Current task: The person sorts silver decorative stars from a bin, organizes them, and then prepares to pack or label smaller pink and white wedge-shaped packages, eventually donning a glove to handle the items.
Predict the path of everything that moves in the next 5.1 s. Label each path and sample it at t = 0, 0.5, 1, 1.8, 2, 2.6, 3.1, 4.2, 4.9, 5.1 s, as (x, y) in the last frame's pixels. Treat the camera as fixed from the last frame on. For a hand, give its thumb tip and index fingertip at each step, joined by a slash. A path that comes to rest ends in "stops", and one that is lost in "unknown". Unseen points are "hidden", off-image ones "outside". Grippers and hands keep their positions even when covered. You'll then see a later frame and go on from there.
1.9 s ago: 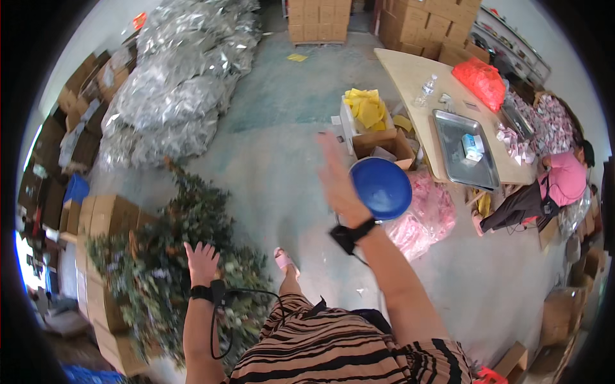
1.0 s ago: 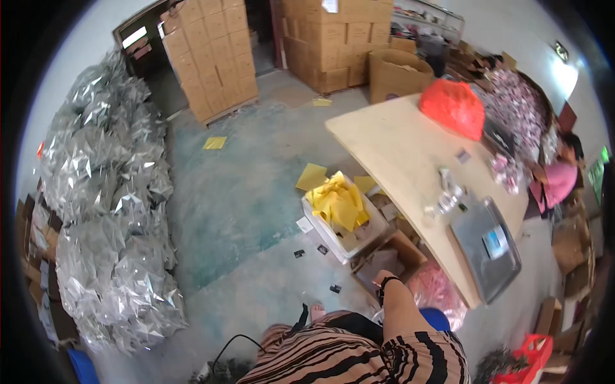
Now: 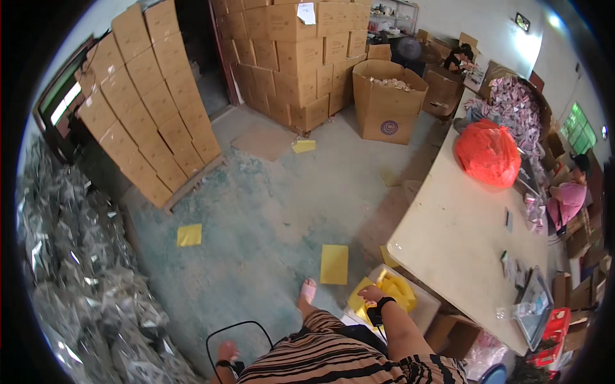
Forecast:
left hand: (237, 341)/(238, 344) (222, 267)/(222, 273) (258, 166)/(255, 171) (324, 131)/(323, 130) (362, 127)/(362, 130) (319, 117)/(316, 118) (371, 98)/(371, 95) (388, 107)/(386, 109) (370, 103)/(367, 104) (378, 103)/(375, 104)
right hand: (359, 295)/(362, 296) (337, 226)/(339, 229) (388, 223)/(387, 227) (365, 215)/(364, 222) (324, 248)/(325, 252) (389, 209)/(389, 212) (412, 201)/(409, 202) (434, 153)/(437, 158) (450, 131)/(451, 135) (456, 125)/(457, 127)

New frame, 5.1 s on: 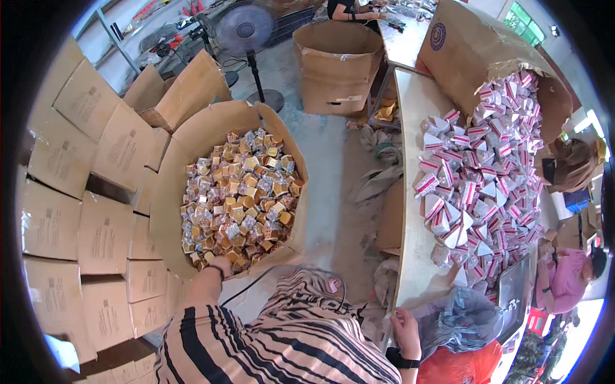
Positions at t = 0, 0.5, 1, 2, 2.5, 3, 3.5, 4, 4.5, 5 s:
small gold and silver gift box: hidden hidden hidden hidden hidden hidden hidden (341, 118) (329, 63) (290, 60)
left hand: (227, 268)/(224, 268) (321, 195)/(315, 195) (306, 127)/(300, 130) (274, 37)/(275, 28) (314, 51)/(317, 43) (324, 62)/(326, 59) (331, 60)/(330, 59) (331, 67)/(330, 63) (333, 60)/(334, 56) (294, 60)/(288, 61)
right hand: (392, 319)/(396, 310) (407, 284)/(409, 272) (397, 140)/(397, 132) (351, 89)/(351, 93) (358, 126)/(359, 130) (345, 134)/(348, 137) (332, 113)/(334, 113) (346, 117)/(348, 118) (330, 66)/(329, 69) (351, 38)/(351, 42)

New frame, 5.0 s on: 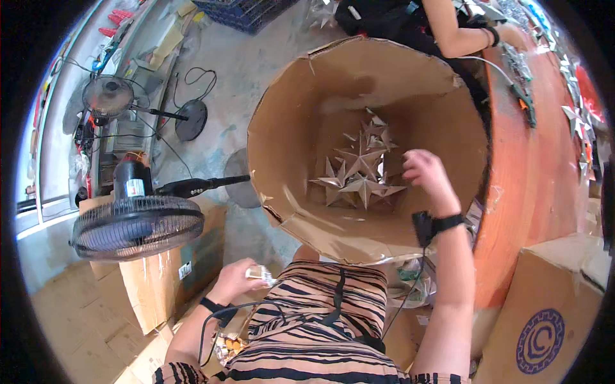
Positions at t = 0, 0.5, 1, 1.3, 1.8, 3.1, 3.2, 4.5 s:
small gold and silver gift box: (258, 275) (229, 308) (446, 178) hidden hidden (476, 230) (477, 231) (461, 271)
silver decorative star: (376, 131) (376, 131) (376, 131) (376, 131) (382, 132) (566, 152) (566, 157) (575, 143)
left hand: (265, 285)/(257, 271) (227, 310)/(213, 302) (406, 139)/(401, 150) (347, 137)/(343, 134) (367, 141)/(365, 137) (523, 138)/(520, 140) (531, 142)/(528, 145) (465, 282)/(471, 253)
right hand: (411, 157)/(406, 158) (379, 158)/(376, 161) (441, 191)/(455, 175) (460, 230)/(474, 221) (470, 263)/(486, 256) (471, 235)/(488, 231) (470, 235)/(487, 231) (448, 273)/(463, 258)

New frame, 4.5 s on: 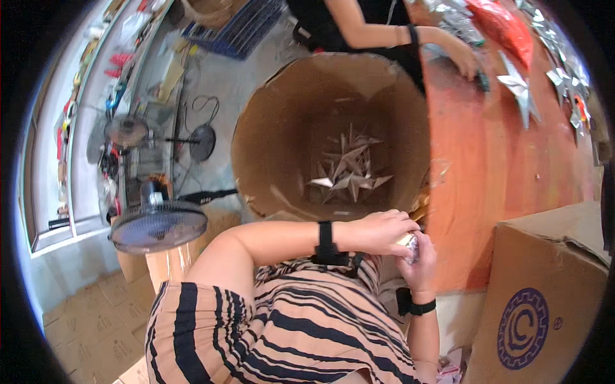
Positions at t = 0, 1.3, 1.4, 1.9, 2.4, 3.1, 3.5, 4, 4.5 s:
small gold and silver gift box: (408, 247) (348, 281) (346, 278) (353, 277) (352, 278) (353, 277) (357, 280) (365, 274) (280, 261)
left hand: (407, 255)/(417, 229) (352, 269)/(352, 279) (352, 265)/(353, 275) (357, 262)/(357, 271) (358, 265)/(361, 274) (360, 262)/(357, 275) (358, 262)/(353, 270) (366, 261)/(360, 259) (288, 257)/(280, 250)
right hand: (399, 250)/(412, 235) (364, 278)/(357, 288) (363, 274)/(357, 285) (367, 271)/(368, 275) (366, 272)/(364, 286) (371, 272)/(366, 283) (367, 274)/(367, 286) (376, 278)/(375, 286) (378, 269)/(386, 263)

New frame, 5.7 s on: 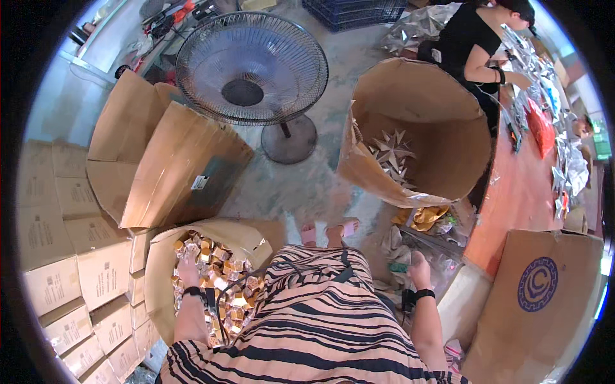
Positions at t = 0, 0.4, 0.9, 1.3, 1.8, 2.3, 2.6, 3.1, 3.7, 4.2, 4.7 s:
silver decorative star: (392, 150) (392, 150) (392, 150) (392, 150) (390, 152) (395, 150) (378, 143) (379, 136) (387, 124) (375, 121) (370, 119)
left hand: (192, 256)/(191, 261) (264, 184)/(264, 179) (400, 123)/(398, 122) (371, 137)/(368, 138) (372, 146)/(370, 144) (372, 145)/(370, 144) (353, 137)/(349, 135) (354, 132)/(349, 131) (368, 131)/(367, 135) (359, 129)/(361, 135) (352, 128)/(354, 133)
right hand: (409, 261)/(412, 262) (456, 215)/(469, 200) (432, 195)/(435, 193) (435, 200)/(437, 200) (437, 213)/(437, 208) (435, 214)/(435, 209) (436, 208)/(436, 208) stops

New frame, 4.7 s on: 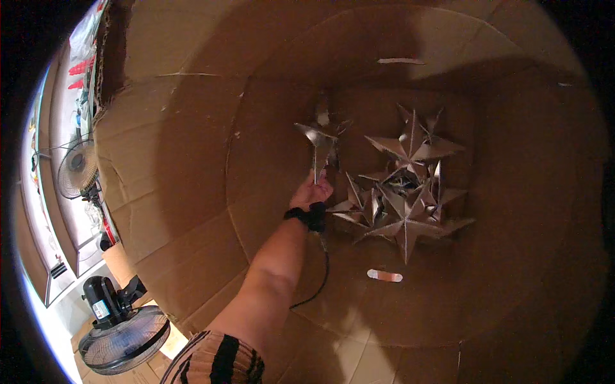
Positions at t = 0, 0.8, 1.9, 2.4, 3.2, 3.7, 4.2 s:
silver decorative star: (322, 141) (174, 198) hidden hidden hidden hidden hidden
left hand: (308, 170)/(318, 171) (202, 233)/(222, 257) unknown
right hand: outside outside outside outside (376, 382)/outside (382, 376)/(395, 370) (390, 378)/(408, 372)

